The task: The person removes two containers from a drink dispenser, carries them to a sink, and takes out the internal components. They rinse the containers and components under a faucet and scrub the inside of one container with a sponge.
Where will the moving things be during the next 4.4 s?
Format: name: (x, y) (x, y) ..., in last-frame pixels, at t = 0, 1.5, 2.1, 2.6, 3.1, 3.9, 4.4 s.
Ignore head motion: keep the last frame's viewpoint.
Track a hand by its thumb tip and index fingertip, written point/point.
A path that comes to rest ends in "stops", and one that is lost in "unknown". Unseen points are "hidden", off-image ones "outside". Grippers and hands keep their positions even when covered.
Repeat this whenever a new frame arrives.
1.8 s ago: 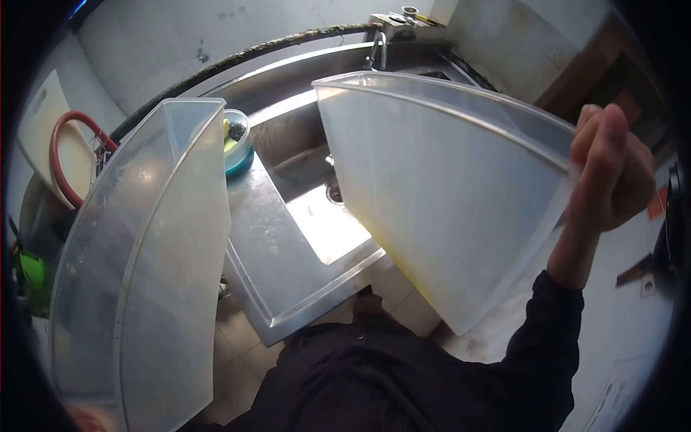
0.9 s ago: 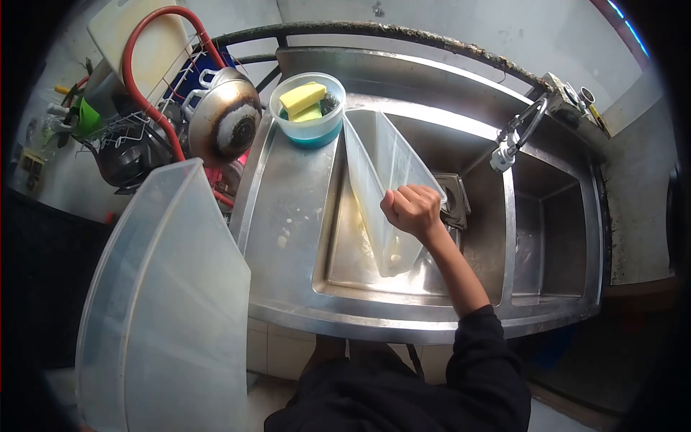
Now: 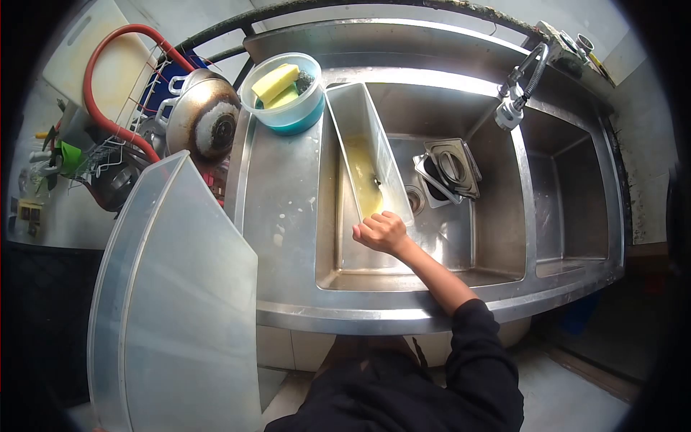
translucent plastic dispenser container: (367, 162) (359, 165) (359, 165) (359, 165) (358, 162) (381, 185) (382, 183)
translucent plastic dispenser container: (175, 297) (537, 189) (439, 175) (420, 188) (440, 191) stops
yellow frozen drink slab with embedded black impeller: (364, 178) (383, 193) stops
flexible faucet with spray head: (510, 113) (510, 113) (510, 113) (510, 113) (510, 113) (485, 90) (480, 89)
right hand: (353, 225)/(372, 235) (635, 196)/(577, 154) (486, 205)/(475, 173) (462, 206)/(455, 192) (519, 83)/(509, 87) (494, 69)/(493, 73) (490, 68)/(495, 76)

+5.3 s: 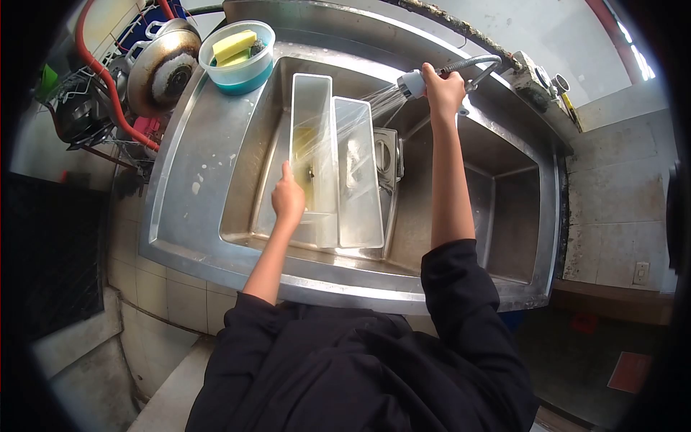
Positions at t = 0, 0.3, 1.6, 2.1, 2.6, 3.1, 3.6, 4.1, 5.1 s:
left hand: (292, 182)/(287, 163) (306, 180)/(299, 160) (312, 182)/(305, 162) stops

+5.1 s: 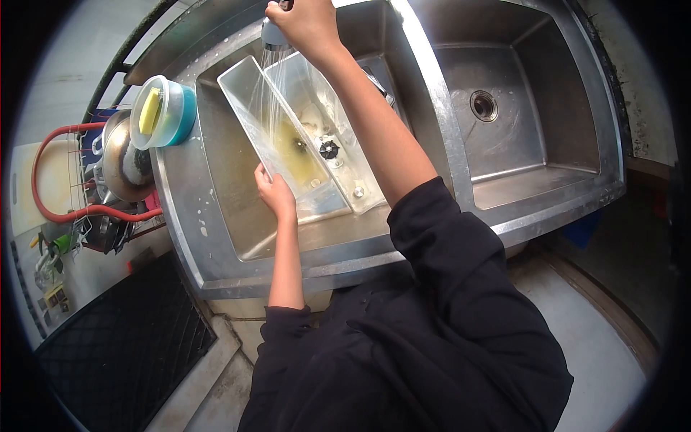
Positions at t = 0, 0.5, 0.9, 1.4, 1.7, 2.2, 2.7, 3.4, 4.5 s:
translucent plastic dispenser container: (281, 139) (280, 139) (278, 135) (278, 135) (274, 130) (273, 126) (274, 128) (244, 149) (249, 158)
flexible faucet with spray head: (274, 33) (274, 33) (274, 34) (278, 36) (276, 36) (272, 35) (275, 35) (300, 34) (308, 31)
left hand: (274, 176)/(263, 162) (274, 176)/(263, 162) (273, 169)/(256, 149) (308, 144)/(274, 157) (303, 138)/(277, 160) (301, 136)/(280, 163) (302, 139)/(284, 162) (262, 192)/(246, 173) (257, 183)/(253, 177)
right hand: (270, 2)/(285, 2) (272, 1)/(284, 2) (271, 2)/(285, 4) (270, 6)/(288, 5) (267, 8)/(287, 8) (266, 7)/(280, 8) (267, 9)/(282, 10) (282, 13)/(304, 6) (291, 19)/(313, 5)

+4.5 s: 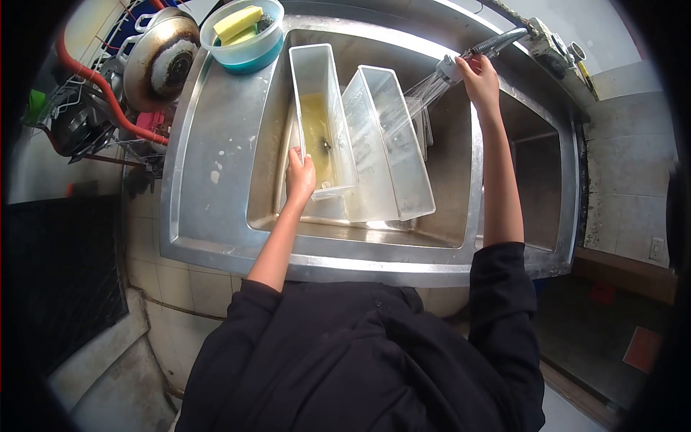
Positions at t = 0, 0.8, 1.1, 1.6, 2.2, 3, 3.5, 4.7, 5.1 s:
translucent plastic dispenser container: (322, 127) (319, 117) (316, 110) (314, 98) (315, 102) (317, 106) stops
yellow frozen drink slab with embedded black impeller: (316, 138) (316, 138) (316, 138) (316, 138) (316, 138) (316, 138) (316, 133) (316, 116) (316, 115)
right hand: (456, 57)/(466, 58) (369, 84)/(365, 68) (316, 125)/(316, 126) (303, 109)/(303, 111) (302, 112)/(304, 114) (325, 161)/(317, 163) (326, 161)/(317, 162) (309, 118)/(316, 132) (315, 114)/(320, 126)

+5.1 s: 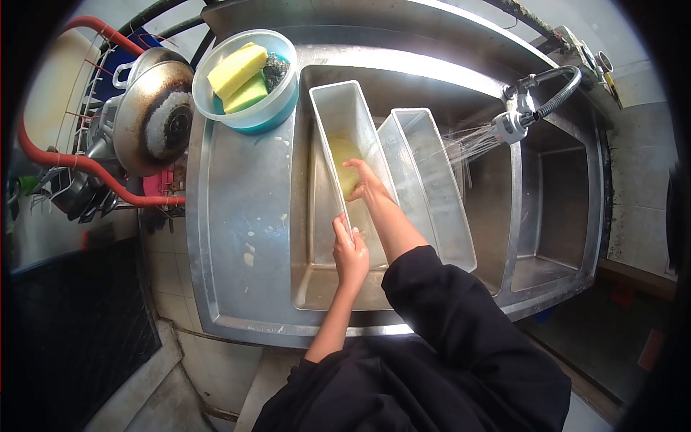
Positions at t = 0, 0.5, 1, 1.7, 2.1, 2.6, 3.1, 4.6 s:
translucent plastic dispenser container: (350, 162) (351, 163) (347, 170) (351, 181) stops
yellow frozen drink slab with embedded black impeller: (345, 164) (347, 168) (339, 168) (386, 211) (449, 273) (506, 331) (417, 380) (257, 271)
left hand: (354, 230)/(345, 216) (361, 229)/(349, 216) (359, 226)/(344, 217) (347, 220)/(330, 196) (380, 257)/(383, 229) (477, 316)/(460, 287) (359, 349)/(353, 311) (238, 277)/(223, 266)
right hand: (343, 162)/(348, 169) (348, 176)/(344, 171) (355, 186)/(349, 174) (402, 225)/(376, 200) (458, 271)/(420, 244) (500, 302)/(464, 279) (408, 364)/(389, 308) (292, 272)/(293, 257)

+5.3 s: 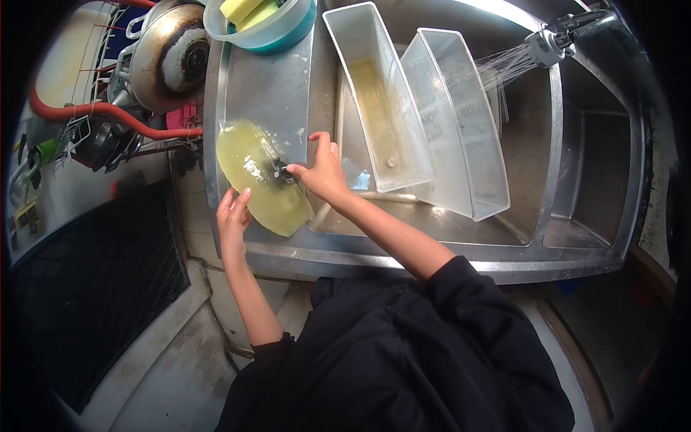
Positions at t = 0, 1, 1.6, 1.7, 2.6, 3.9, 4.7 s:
yellow frozen drink slab with embedded black impeller: (262, 178) (271, 184) (279, 196) (280, 196) (598, 236) (536, 137) hidden
flexible faucet with spray head: (545, 46) (545, 46) (545, 46) (545, 46) (545, 46) (545, 46) (537, 24)
left hand: (246, 189)/(247, 184) (250, 155)/(237, 138) (246, 184)/(264, 172) (249, 181)/(258, 167) (607, 252)/(613, 208) (569, 164)/(558, 149) (440, 293)/(442, 279)
right hand: (290, 167)/(316, 140) (274, 235)/(307, 181) (285, 232)/(298, 181) (288, 233)/(294, 182) (600, 256)/(586, 211) (524, 159)/(519, 149) (593, 12)/(576, 5)

